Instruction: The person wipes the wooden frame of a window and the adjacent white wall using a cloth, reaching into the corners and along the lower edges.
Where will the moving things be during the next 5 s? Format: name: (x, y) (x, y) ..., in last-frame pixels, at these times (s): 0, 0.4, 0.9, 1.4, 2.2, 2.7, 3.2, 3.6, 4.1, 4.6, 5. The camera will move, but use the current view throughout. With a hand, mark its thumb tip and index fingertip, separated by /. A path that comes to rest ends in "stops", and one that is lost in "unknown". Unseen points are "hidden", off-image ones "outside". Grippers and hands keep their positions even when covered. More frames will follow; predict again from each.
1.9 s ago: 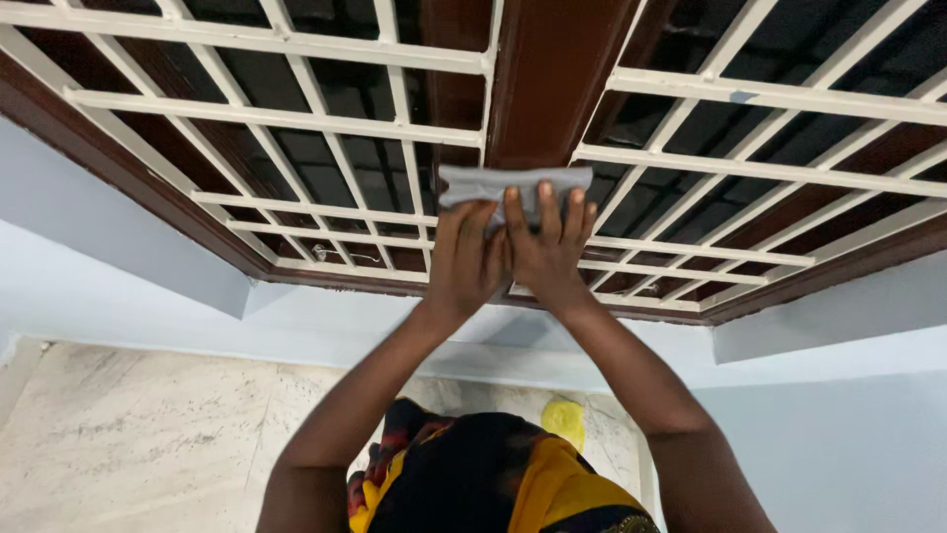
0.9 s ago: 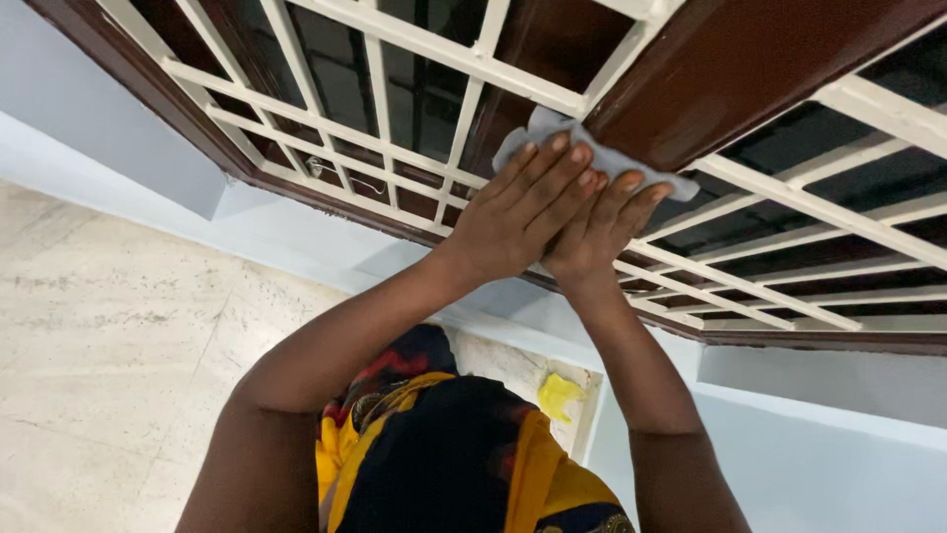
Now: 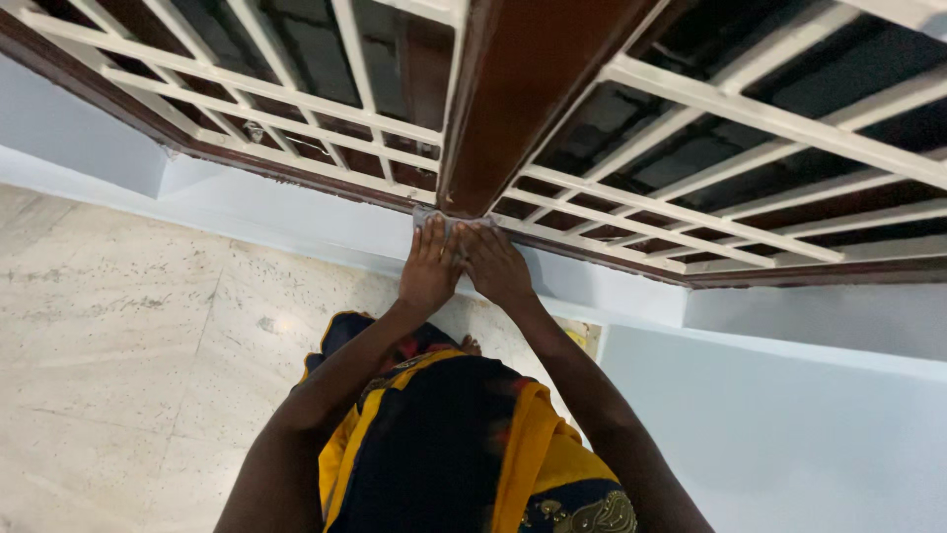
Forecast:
grey cleaning cloth: (453, 224) (532, 244) (649, 264) (681, 264) outside outside outside outside outside (922, 77) outside
left hand: (462, 265)/(455, 225) (529, 283)/(530, 241) (614, 285)/(643, 259) (640, 278)/(676, 276) (886, 216)/outside outside outside (801, 67)/(884, 2) outside (826, 93)/(901, 40) (938, 198)/outside
right hand: (463, 262)/(464, 227) (536, 272)/(537, 243) (625, 289)/(639, 267) (628, 287)/(663, 269) (898, 222)/outside outside outside (813, 53)/(890, 4) outside (884, 81)/(929, 58) outside

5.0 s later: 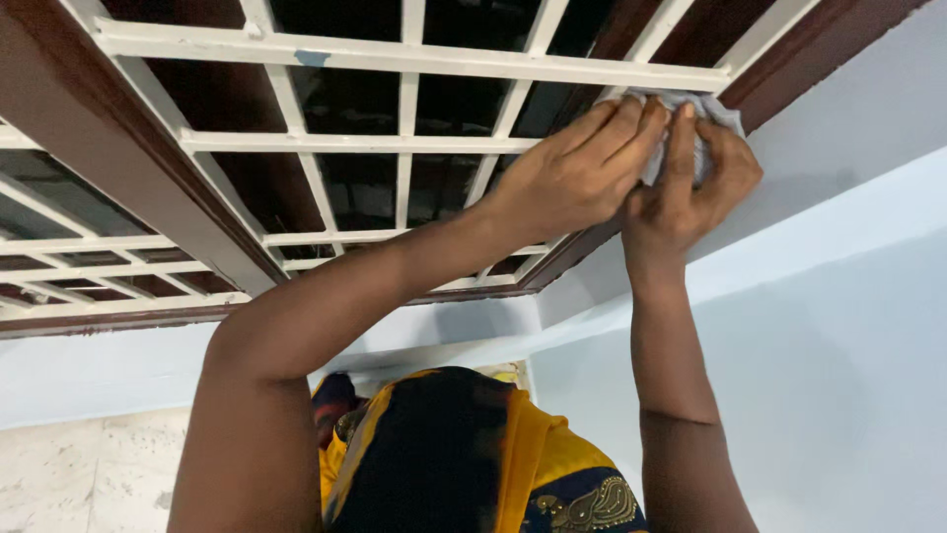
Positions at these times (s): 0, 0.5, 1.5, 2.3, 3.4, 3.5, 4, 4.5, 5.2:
grey cleaning cloth: (678, 127) (584, 151) (381, 116) (314, 156) (497, 94) (495, 97) (622, 95) (652, 126) (631, 152)
left hand: (621, 160)/(640, 116) (522, 192)/(534, 160) (357, 162)/(356, 115) (285, 202)/(278, 170) (479, 151)/(488, 106) (481, 139)/(486, 100) (585, 147)/(602, 108) (618, 178)/(638, 145) (606, 203)/(619, 169)
right hand: (653, 139)/(672, 114) (539, 179)/(574, 152) (402, 162)/(394, 135) (331, 193)/(302, 182) (502, 144)/(513, 115) (500, 147)/(508, 106) (593, 150)/(621, 113) (631, 175)/(662, 139) (635, 179)/(641, 163)

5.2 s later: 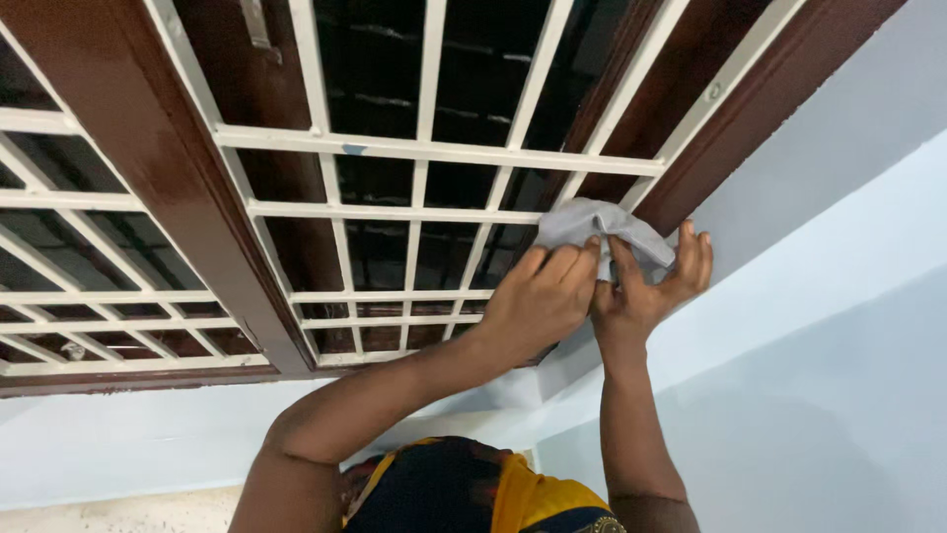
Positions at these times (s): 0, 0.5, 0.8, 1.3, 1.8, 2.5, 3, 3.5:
grey cleaning cloth: (601, 232) (502, 235) (350, 228) (345, 288) (334, 306) (389, 261) (411, 315) (443, 266)
left hand: (580, 281)/(588, 249) (454, 276)/(472, 225) (327, 294)/(333, 235) (323, 334)/(319, 269) (293, 315)/(298, 290) (367, 273)/(370, 255) (398, 330)/(396, 317) (426, 285)/(429, 255)
right hand: (610, 256)/(612, 242) (507, 267)/(497, 238) (390, 246)/(379, 220) (338, 315)/(344, 294) (333, 313)/(351, 287) (385, 272)/(392, 261) (421, 344)/(422, 324) (434, 276)/(451, 259)

